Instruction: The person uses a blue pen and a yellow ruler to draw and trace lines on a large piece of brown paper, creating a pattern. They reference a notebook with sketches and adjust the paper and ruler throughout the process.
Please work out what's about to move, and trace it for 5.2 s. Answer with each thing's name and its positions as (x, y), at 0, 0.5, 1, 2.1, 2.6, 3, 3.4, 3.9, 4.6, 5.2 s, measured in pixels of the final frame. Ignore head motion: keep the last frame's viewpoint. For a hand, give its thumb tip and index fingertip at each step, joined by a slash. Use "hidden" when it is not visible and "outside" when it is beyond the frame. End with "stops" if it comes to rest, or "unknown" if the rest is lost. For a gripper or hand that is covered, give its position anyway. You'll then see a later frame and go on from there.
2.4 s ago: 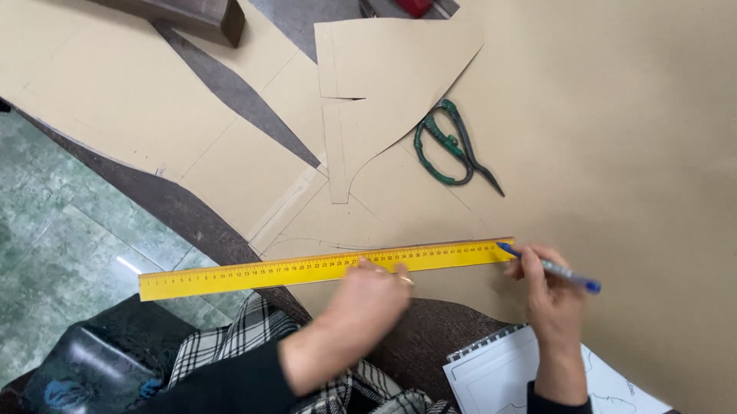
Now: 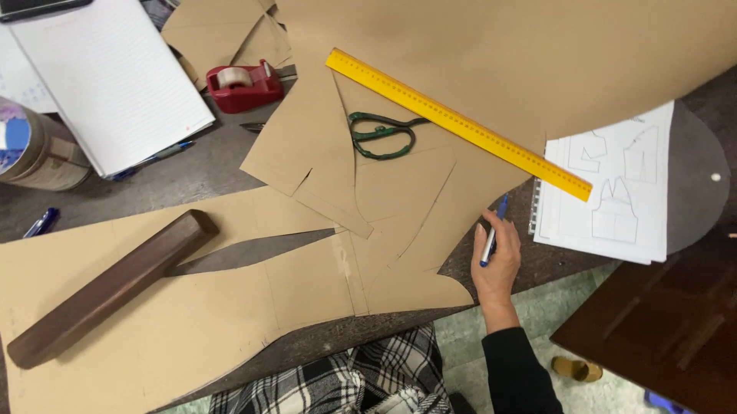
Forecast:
blue and silver pen: (494, 232) (491, 229) (496, 233) (451, 228) (457, 226) (455, 207) (449, 207) stops
small notched brown paper pattern piece: (309, 155) (309, 155) (309, 155) (396, 194) (407, 196) (392, 197) stops
right hand: (481, 228)/(484, 212) (478, 225)/(482, 210) (487, 227)/(486, 212) (415, 212)/(438, 191) (428, 202)/(447, 198) (420, 204)/(441, 196) (416, 209)/(435, 199) (417, 210)/(439, 204) (416, 209)/(433, 197) (416, 210)/(431, 195)

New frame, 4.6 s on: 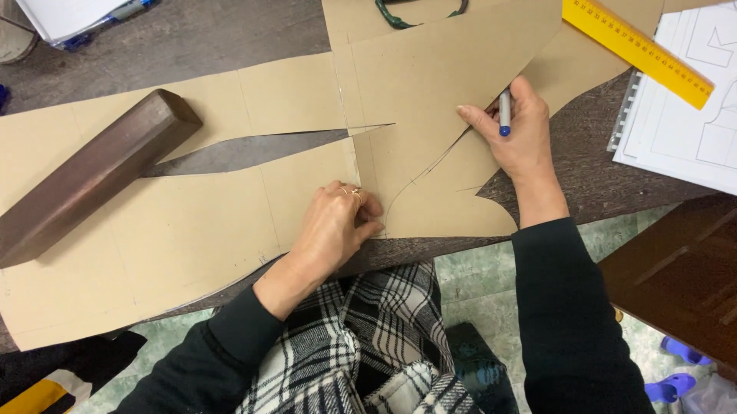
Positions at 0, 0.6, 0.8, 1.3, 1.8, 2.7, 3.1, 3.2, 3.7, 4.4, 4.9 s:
blue and silver pen: (504, 110) (504, 110) (503, 111) (504, 110) (504, 115) (501, 120) (502, 120) (501, 120) (504, 120) (454, 221) (431, 229)
left hand: (379, 228)/(375, 216) (380, 227)/(374, 216) (379, 229)/(374, 216) (380, 229)/(374, 218) (375, 233)/(373, 219) (375, 230)/(402, 183) (374, 235)/(413, 180) stops
right hand: (460, 109)/(485, 93) (459, 110)/(482, 89) (458, 109)/(481, 90) (460, 112)/(484, 92) (460, 122)/(491, 101) (469, 127)/(495, 103) (467, 126)/(493, 101) (466, 126)/(492, 101) (464, 123)/(491, 97) (432, 225)/(419, 213) (404, 238)/(400, 229)

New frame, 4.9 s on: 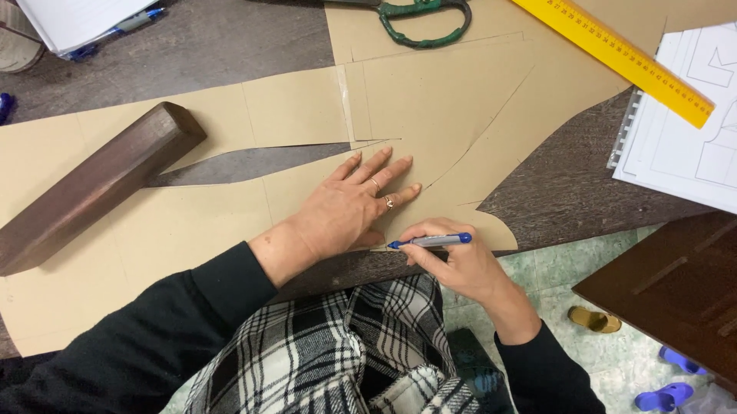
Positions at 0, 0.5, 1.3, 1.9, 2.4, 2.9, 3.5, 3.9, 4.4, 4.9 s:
blue and silver pen: (431, 241) (429, 234) (511, 184) (470, 184) (473, 184) (485, 182) (187, 17) (179, 8) (178, 9) (189, 21)
small notched brown paper pattern piece: (425, 114) (425, 114) (425, 113) (423, 120) (425, 118) outside outside outside stops
left hand: (376, 243)/(414, 193) (376, 242)/(412, 193) (375, 241)/(414, 189) (363, 111)/(343, 75) (376, 94)/(354, 64) outside outside outside outside outside
right hand: (404, 250)/(400, 241) (403, 243)/(398, 237) (478, 174)/(475, 167) (457, 173)/(449, 156) (461, 174)/(449, 158) (470, 164)/(462, 148) (175, 30)/(150, 12) (165, 24)/(146, 8) (167, 26)/(146, 9) (176, 35)/(157, 17)

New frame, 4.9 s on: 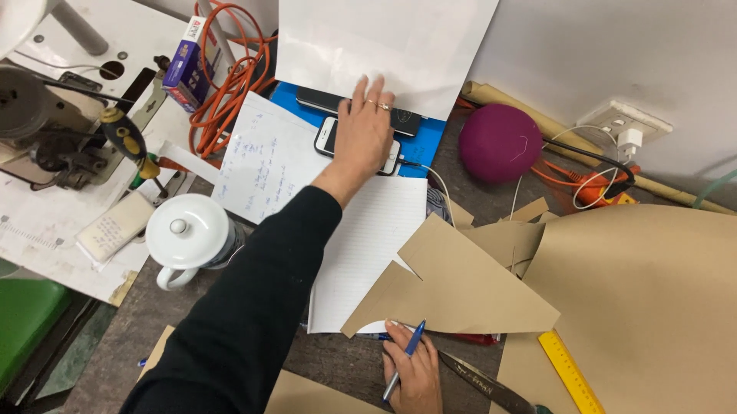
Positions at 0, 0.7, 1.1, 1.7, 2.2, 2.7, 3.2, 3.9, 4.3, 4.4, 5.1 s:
blue and silver pen: (403, 362) (403, 360) (401, 360) (398, 360) outside outside stops
small notched brown paper pattern piece: (451, 284) (451, 284) (451, 284) (453, 285) (449, 292) (441, 297) stops
left hand: (391, 127)/(390, 96) (418, 107)/(402, 69) (435, 212)/(452, 199) (389, 292)/(404, 259) (371, 349)/(361, 301) (404, 170)/(391, 125) (422, 111)/(410, 73) (420, 135)/(402, 100) (420, 112)/(408, 71) (421, 110)/(408, 68) (415, 154)/(412, 107)
right hand: (384, 356)/(383, 344) (382, 354)/(381, 343) (383, 357)/(381, 344) (384, 355)/(382, 345) outside/(436, 413) (405, 411)/(403, 402) (397, 410)/(396, 402) (402, 406)/(404, 395) (402, 407)/(403, 399) stops

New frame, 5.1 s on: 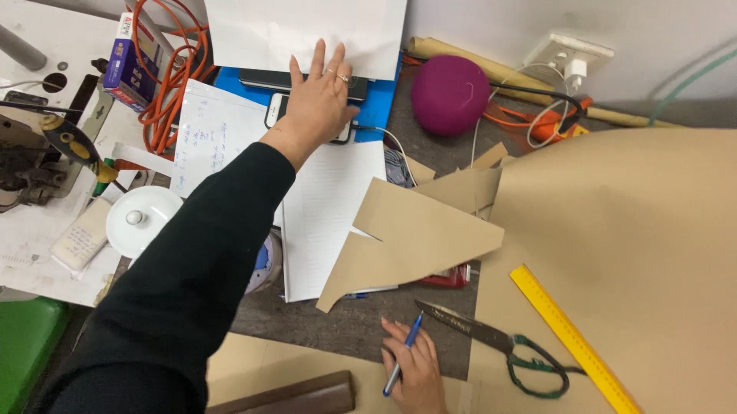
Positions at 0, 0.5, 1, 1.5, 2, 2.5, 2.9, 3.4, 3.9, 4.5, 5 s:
blue and silver pen: (403, 353) (478, 389) outside outside outside outside outside outside outside outside outside
left hand: (360, 109)/(348, 62) (410, 358)/(420, 326) outside outside outside outside outside outside stops
right hand: (383, 352)/(383, 344) (473, 412)/(469, 390) outside outside outside outside outside outside outside outside outside

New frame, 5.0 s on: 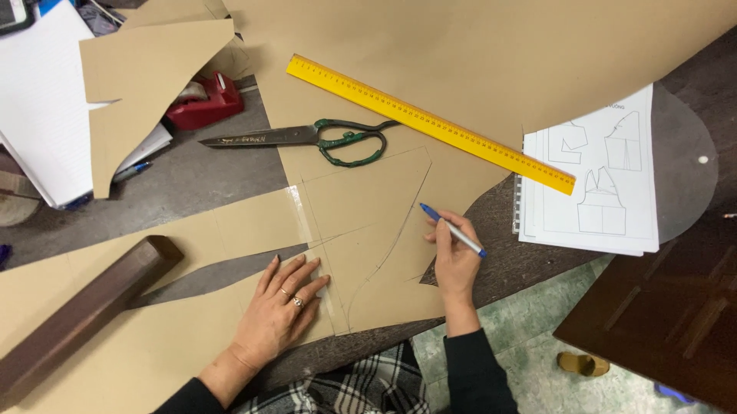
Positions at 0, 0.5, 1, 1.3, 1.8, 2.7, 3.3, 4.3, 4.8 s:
blue and silver pen: (453, 230) (459, 212) (454, 232) (457, 229) (452, 236) (439, 261) stops
right hand: (440, 224)/(438, 215) (448, 205)/(445, 198) (443, 224)/(440, 219) (445, 221)/(442, 214) (441, 227)/(437, 221) (427, 254)/(423, 248) stops

